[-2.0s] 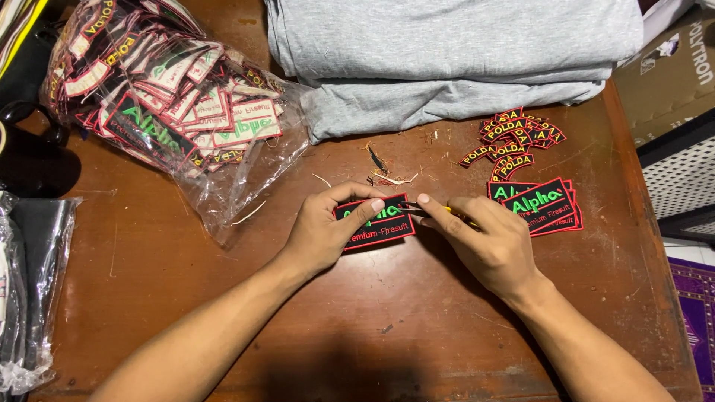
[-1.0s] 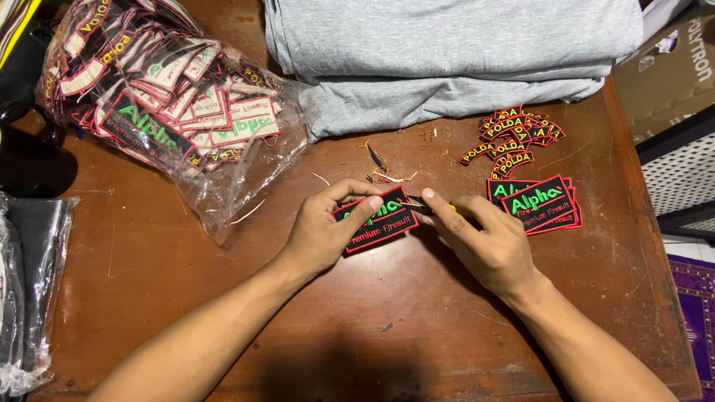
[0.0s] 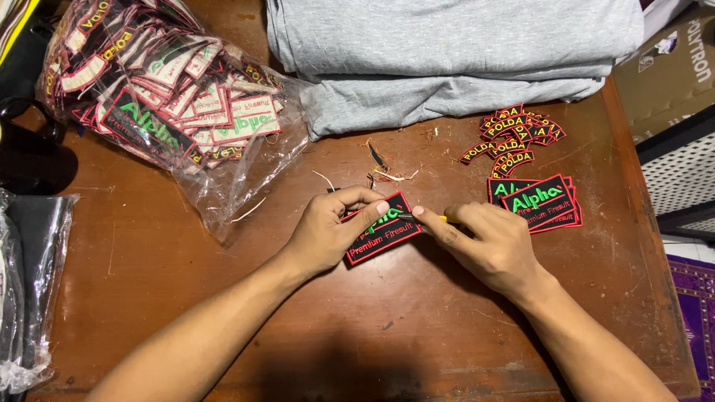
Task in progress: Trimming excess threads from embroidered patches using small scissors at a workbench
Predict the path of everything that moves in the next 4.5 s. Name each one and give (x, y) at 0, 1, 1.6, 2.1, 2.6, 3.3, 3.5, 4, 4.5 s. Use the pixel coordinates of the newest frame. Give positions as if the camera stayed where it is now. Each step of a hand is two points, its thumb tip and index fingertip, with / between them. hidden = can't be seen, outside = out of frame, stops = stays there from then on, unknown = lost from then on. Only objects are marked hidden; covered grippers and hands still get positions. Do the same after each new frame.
right hand: (436, 226)/(421, 213) (434, 220)/(427, 206) (434, 222)/(422, 208) (434, 224)/(424, 213) (435, 224)/(424, 212) (442, 213)/(425, 205) (434, 220)/(421, 208) stops

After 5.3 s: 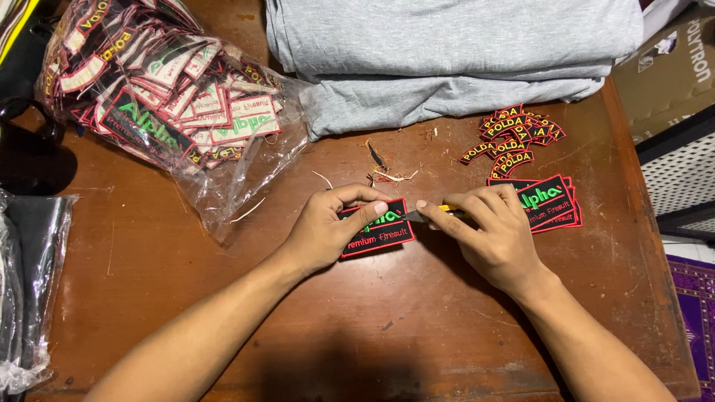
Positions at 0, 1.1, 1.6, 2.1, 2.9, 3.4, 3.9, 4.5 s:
black Alpha patch with red border: (374, 229) (376, 225) (377, 212) (405, 218) (418, 223) stops
left hand: (384, 207)/(394, 200) (381, 206)/(381, 186) (376, 192)/(387, 170) (384, 206)/(394, 193) (391, 223)/(395, 216) (390, 225)/(393, 219) stops

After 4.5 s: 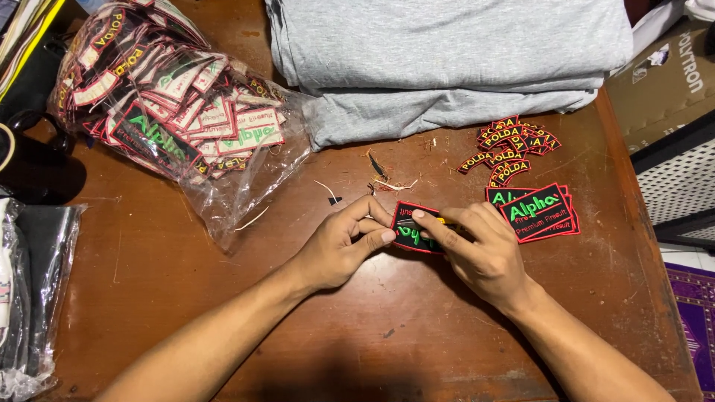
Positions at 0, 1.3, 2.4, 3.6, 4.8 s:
black Alpha patch with red border: (420, 229) (422, 238) (405, 251) (411, 243) (401, 207)
yellow-handled thread snips: (436, 222) (457, 202) (453, 240) (456, 235) (464, 220)
left hand: (392, 236)/(395, 230) (394, 233)/(399, 228) (387, 214)/(390, 209) (384, 221)/(386, 221) (384, 219)/(384, 211)
right hand: (435, 232)/(418, 217) (449, 206)/(448, 179) (421, 241)/(424, 248) (427, 234)/(428, 241) (435, 219)/(432, 199)

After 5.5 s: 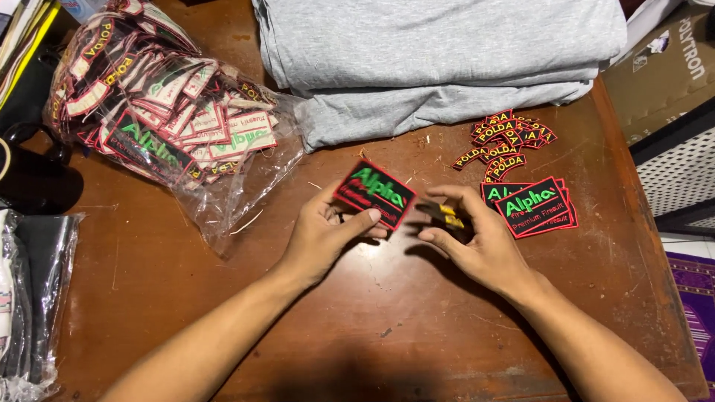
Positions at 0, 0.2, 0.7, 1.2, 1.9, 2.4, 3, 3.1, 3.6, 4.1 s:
black Alpha patch with red border: (374, 195) (370, 194) (370, 193) (373, 197) (374, 197) (375, 197) (380, 201) (383, 205) (396, 204) (389, 230)
yellow-handled thread snips: (448, 214) (448, 213) (440, 211) (440, 213) (439, 215) (450, 212) (456, 224) (457, 223) (461, 223) (453, 238)
left hand: (379, 216)/(375, 191) (378, 214)/(374, 195) (380, 214)/(376, 199) (385, 217)/(378, 204) (385, 218)/(380, 205) (384, 217)/(379, 204) (389, 221)/(384, 206) (392, 226)/(386, 210) (353, 191)/(364, 207) (384, 217)/(378, 199)
right hand: (419, 231)/(426, 186) (431, 224)/(428, 190) (425, 225)/(416, 207) (425, 227)/(418, 212) (424, 226)/(417, 215) (439, 213)/(432, 199) (425, 224)/(419, 203) (425, 224)/(418, 211) (431, 222)/(432, 225) (426, 240)/(426, 242)

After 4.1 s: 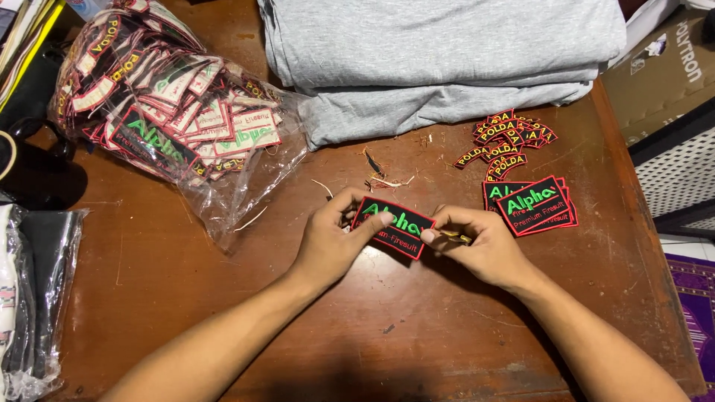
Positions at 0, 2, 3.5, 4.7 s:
black Alpha patch with red border: (392, 228) (398, 214) (387, 238) (391, 246)
yellow-handled thread snips: (455, 236) (455, 225) (416, 225) (412, 237)
left hand: (387, 214)/(381, 197) outside (360, 237)/(377, 220) (362, 248)/(379, 227)
right hand: (428, 238)/(429, 240) (427, 226)/(425, 225) (410, 245)/(392, 226) (411, 251)/(394, 238)

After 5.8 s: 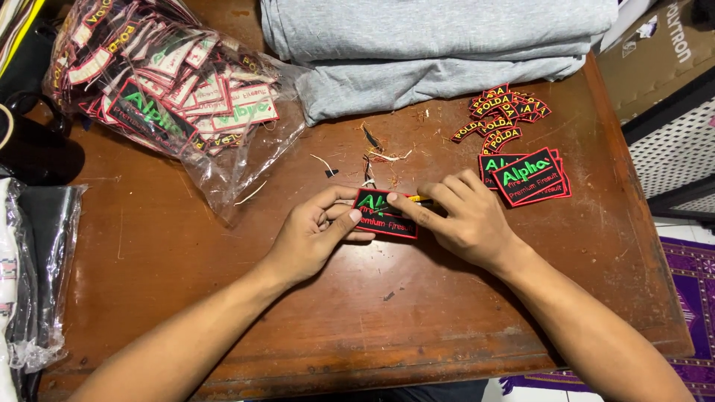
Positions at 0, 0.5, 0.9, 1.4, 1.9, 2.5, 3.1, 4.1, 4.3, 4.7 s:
black Alpha patch with red border: (385, 214) (387, 215) (387, 216) (384, 207) (386, 213) (388, 215) (381, 210) (369, 210) (369, 211) (389, 213)
yellow-handled thread snips: (411, 200) (407, 204) (407, 205) (400, 231) (408, 205) (407, 208) (410, 204) (412, 226) (426, 230) (417, 256)
left hand: (358, 214)/(371, 194) (359, 214)/(373, 195) (359, 215)/(373, 196) (354, 206)/(364, 190) (359, 212)/(370, 191) (360, 214)/(371, 193) (351, 201)/(361, 166) (359, 217)/(363, 180) (352, 213)/(359, 195) (368, 227)/(369, 211)
right hand: (408, 211)/(394, 198) (406, 216)/(390, 205) (406, 215)/(391, 206) (406, 241)/(382, 232) (412, 216)/(389, 205) (416, 219)/(389, 208) (408, 219)/(391, 205) (397, 233)/(383, 199) (408, 216)/(400, 201) (393, 236)/(386, 221)

